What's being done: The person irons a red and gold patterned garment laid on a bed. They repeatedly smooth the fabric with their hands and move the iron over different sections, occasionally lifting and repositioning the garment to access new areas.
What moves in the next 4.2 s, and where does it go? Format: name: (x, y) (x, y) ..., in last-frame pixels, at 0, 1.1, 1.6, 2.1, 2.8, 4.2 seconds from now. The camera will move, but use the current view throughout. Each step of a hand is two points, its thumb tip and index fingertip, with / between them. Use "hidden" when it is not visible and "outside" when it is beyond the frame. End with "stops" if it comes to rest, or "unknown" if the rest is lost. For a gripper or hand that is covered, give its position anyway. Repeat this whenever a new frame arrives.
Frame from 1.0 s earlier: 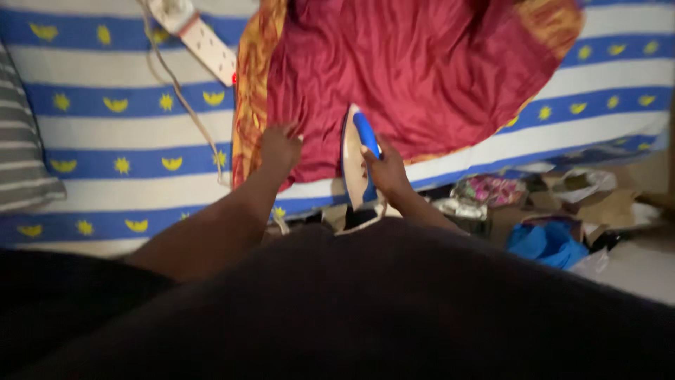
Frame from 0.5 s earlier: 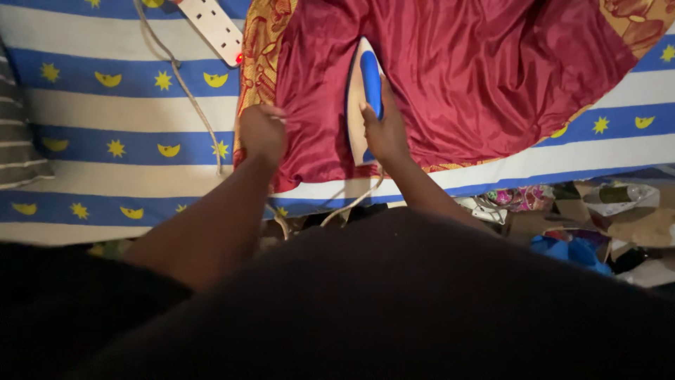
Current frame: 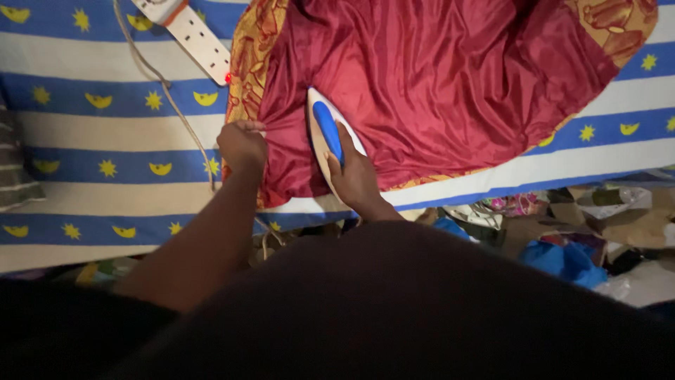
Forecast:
white iron with blue handle: (333, 144) (396, 154) (347, 146) (392, 140) (388, 113) (325, 26)
red and gold patterned garment: (411, 72) (414, 78) (423, 77) (411, 75) (421, 71) (411, 25)
left hand: (251, 135)/(262, 128) (251, 128)/(251, 124) (297, 184)/(282, 187) (275, 192)/(263, 195) (304, 121)/(295, 115) (275, 42)/(276, 43)
right hand: (330, 156)/(342, 123) (399, 166)/(416, 139) (344, 156)/(358, 125) (390, 148)/(415, 124) (385, 119)/(408, 91) (319, 31)/(341, 25)

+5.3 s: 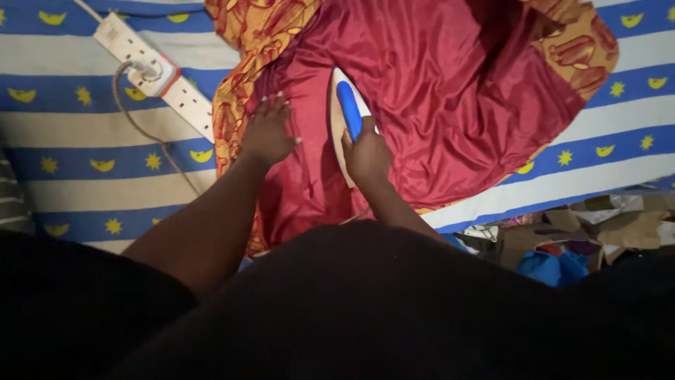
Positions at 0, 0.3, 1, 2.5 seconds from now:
white iron with blue handle: (349, 123) (387, 128) (383, 80) (357, 1)
red and gold patterned garment: (395, 106) (395, 106) (412, 109) (413, 65)
left hand: (298, 137)/(287, 98) (302, 146)/(273, 89) (295, 150)/(262, 93) (293, 28)/outside
right hand: (346, 132)/(364, 123) (385, 135)/(402, 131) (382, 85)/(403, 77) outside

